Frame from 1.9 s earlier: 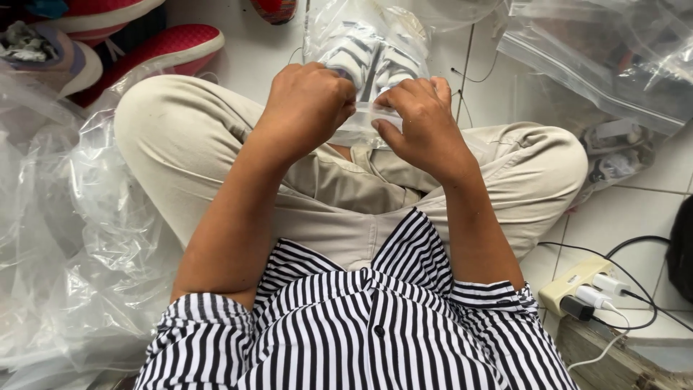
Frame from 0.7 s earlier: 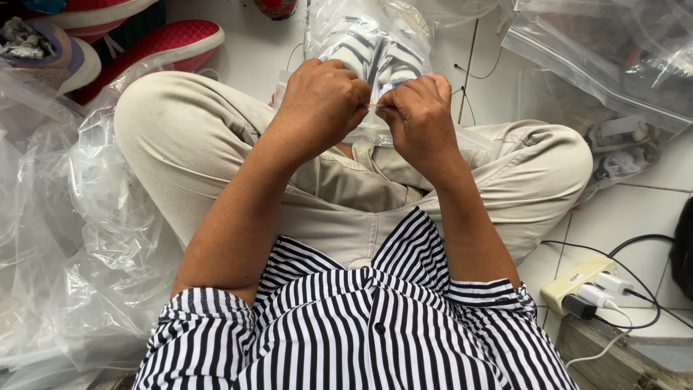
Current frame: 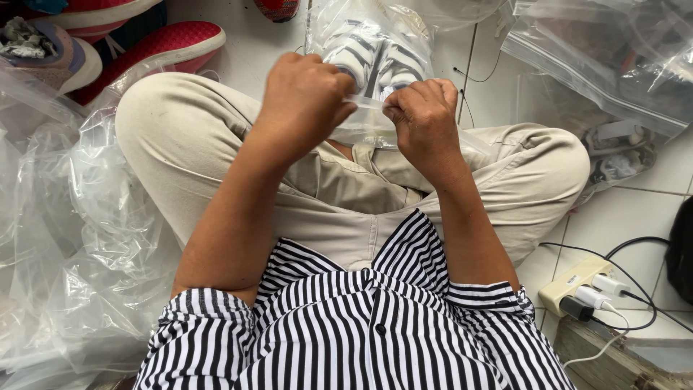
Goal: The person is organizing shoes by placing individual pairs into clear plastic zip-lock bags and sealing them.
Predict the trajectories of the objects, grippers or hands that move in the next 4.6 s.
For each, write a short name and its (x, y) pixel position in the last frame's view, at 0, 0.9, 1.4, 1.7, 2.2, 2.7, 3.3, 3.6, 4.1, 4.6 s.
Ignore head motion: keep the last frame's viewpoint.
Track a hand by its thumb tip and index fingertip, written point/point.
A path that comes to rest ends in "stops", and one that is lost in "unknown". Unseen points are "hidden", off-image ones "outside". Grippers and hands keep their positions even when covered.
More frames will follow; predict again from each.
clear zip bag with white striped sneakers: (371, 60) (370, 58) (370, 56) (367, 54) (365, 49) (362, 44) (360, 43) (359, 43) (356, 39) (353, 39)
left hand: (356, 108)/(346, 101) (349, 102)/(341, 111) (347, 104)/(340, 96) (333, 99)/(331, 100) (329, 95)/(322, 101) (315, 97)/(315, 98) (309, 90)/(311, 95) (307, 89)/(306, 86) (300, 86)/(309, 89) (300, 87)/(299, 83)
right hand: (389, 105)/(389, 113) (366, 104)/(372, 111) (368, 102)/(373, 109) (356, 108)/(359, 99) (358, 101)/(361, 105) (339, 102)/(341, 97) (343, 92)/(338, 98) (343, 93)/(339, 95) (328, 89)/(329, 92) (325, 91)/(321, 85)

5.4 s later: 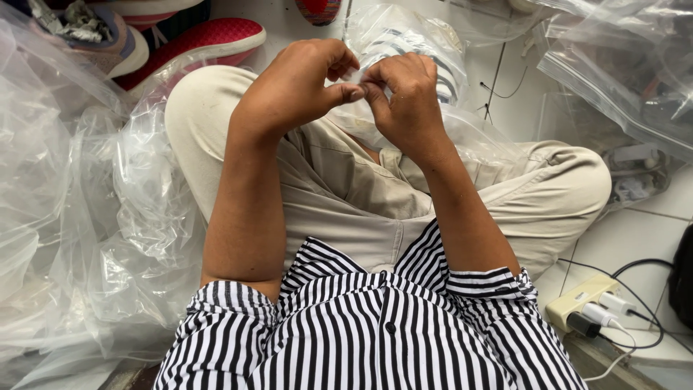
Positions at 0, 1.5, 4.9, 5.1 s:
clear zip bag with white striped sneakers: (407, 47) (396, 77) (415, 78) (415, 78)
left hand: (356, 93)/(352, 78) (327, 16)/(319, 34) outside outside
right hand: (362, 85)/(365, 89) (485, 142)/(496, 148) outside outside

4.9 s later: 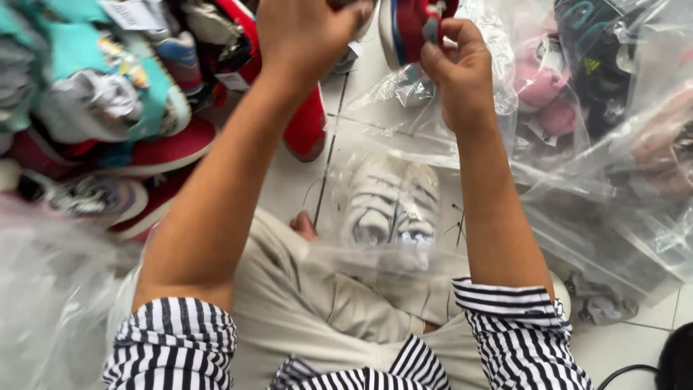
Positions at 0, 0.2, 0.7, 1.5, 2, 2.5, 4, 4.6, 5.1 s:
clear zip bag with white striped sneakers: (392, 211) (392, 211) (392, 211) (394, 221) (413, 312) hidden (463, 206) stops
red velcro sneaker, right foot: (412, 27) (384, 90) (323, 146) (323, 175) stops
red velcro sneaker, left foot: (355, 15) (322, 99) (277, 158) (280, 207) stops
clear zip-lock bag: hidden hidden hidden hidden hidden hidden outside (338, 200) (369, 227)
left hand: (371, 29)/(320, 13) (342, 137)/(318, 124) (302, 194)/(301, 183) (396, 332)/(371, 287) (328, 305)/(356, 313) unknown
right hand: (423, 52)/(433, 33) (384, 142)/(390, 129) (328, 190)/(325, 184) (450, 291)/(454, 264) (557, 316)/(577, 298) (607, 71)/(594, 79) (174, 283)/(160, 278) (414, 251)/(393, 210) (450, 270)/(453, 262)

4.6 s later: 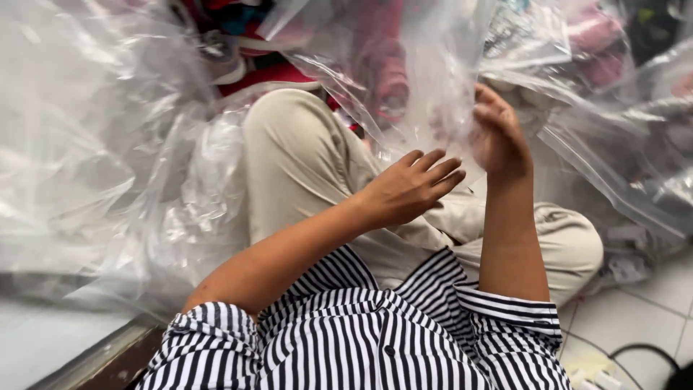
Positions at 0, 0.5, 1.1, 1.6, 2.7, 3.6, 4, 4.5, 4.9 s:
red velcro sneaker, right foot: (390, 85) (390, 85) (390, 85) (390, 85) (390, 85) (390, 85) (390, 85) (391, 85) (447, 90)
clear zip-lock bag: (417, 70) (432, 113) (473, 138) (449, 143) (447, 133) (468, 147) (471, 145) (463, 147) (484, 144)
left hand: (440, 191)/(461, 169) (396, 77)/(398, 45) (458, 194)/(451, 192) (412, 212)/(411, 208) (446, 182)/(447, 183) (436, 123)/(454, 121) (456, 142)/(465, 131) (428, 183)/(431, 181) (428, 182)/(428, 182)
right hand: (480, 108)/(460, 90) (493, 175)/(496, 167) (577, 146)/(539, 147) (477, 182)/(500, 172) (483, 138)/(487, 120) (467, 195)/(461, 206) (440, 195)/(479, 171) (366, 124)/(410, 100) (439, 126)/(457, 101)

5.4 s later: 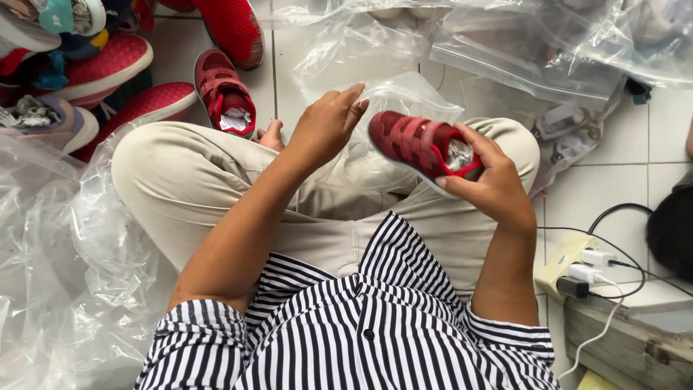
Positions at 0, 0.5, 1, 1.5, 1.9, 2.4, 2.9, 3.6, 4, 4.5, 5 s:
red velcro sneaker, right foot: (424, 146) (340, 84) (338, 51) stops
red velcro sneaker, left foot: (224, 93) (224, 93) (224, 93) (224, 93) (225, 93) (231, 92) (281, 48) (327, 104) (292, 58) stops
clear zip-lock bag: (368, 92) (332, 102) (330, 102) (329, 99) (332, 97) (343, 94) (345, 118) (333, 93) (323, 90) (337, 97) (341, 109)
left hand: (367, 103)/(363, 89) (393, 138)/(400, 123) (393, 136)/(401, 141) (368, 109)/(378, 123) (379, 123)/(381, 130) (393, 137)/(388, 139) (378, 136)/(372, 135) (395, 144)/(391, 146) (396, 164)/(390, 166) (353, 142)/(338, 140) (328, 167)/(297, 141)
right hand: (437, 186)/(454, 126) (365, 127)/(389, 97) (333, 97)/(361, 62) (381, 159)/(390, 158) (252, 134)/(248, 124) (253, 140)/(246, 120) (334, 104)/(337, 75) (405, 170)/(404, 154) (383, 162)/(374, 150) (441, 172)/(433, 159) (436, 132)/(437, 112)

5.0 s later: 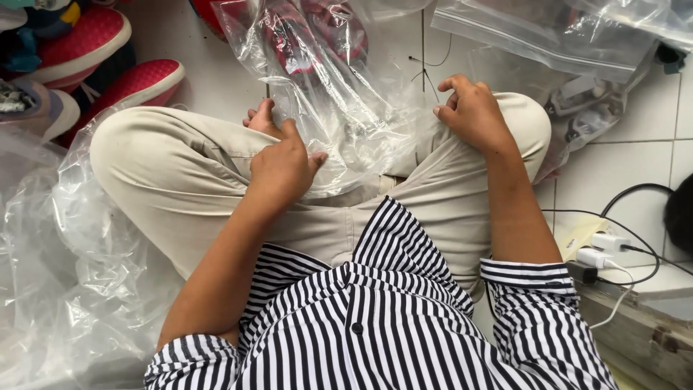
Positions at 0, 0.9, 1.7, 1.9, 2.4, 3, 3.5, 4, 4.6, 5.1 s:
clear zip-lock bag: (336, 92) (324, 54) (315, 66) (302, 60) (289, 56) (297, 56) stops
left hand: (322, 156)/(289, 129) (250, 96)/(231, 52) (211, 78)/(224, 86) (195, 73)/(191, 78) (381, 59)/(374, 43) (388, 58)/(382, 64) (388, 58)/(384, 60) (387, 59)/(383, 65) (396, 61)/(388, 68) (396, 63)/(389, 67)
right hand: (439, 115)/(441, 93) (455, 62)/(456, 62) (426, 52)/(427, 56) (415, 46)/(418, 50) (409, 51)/(409, 55) (418, 50)/(415, 58) (418, 49)/(418, 59) (415, 57)/(414, 58) stops

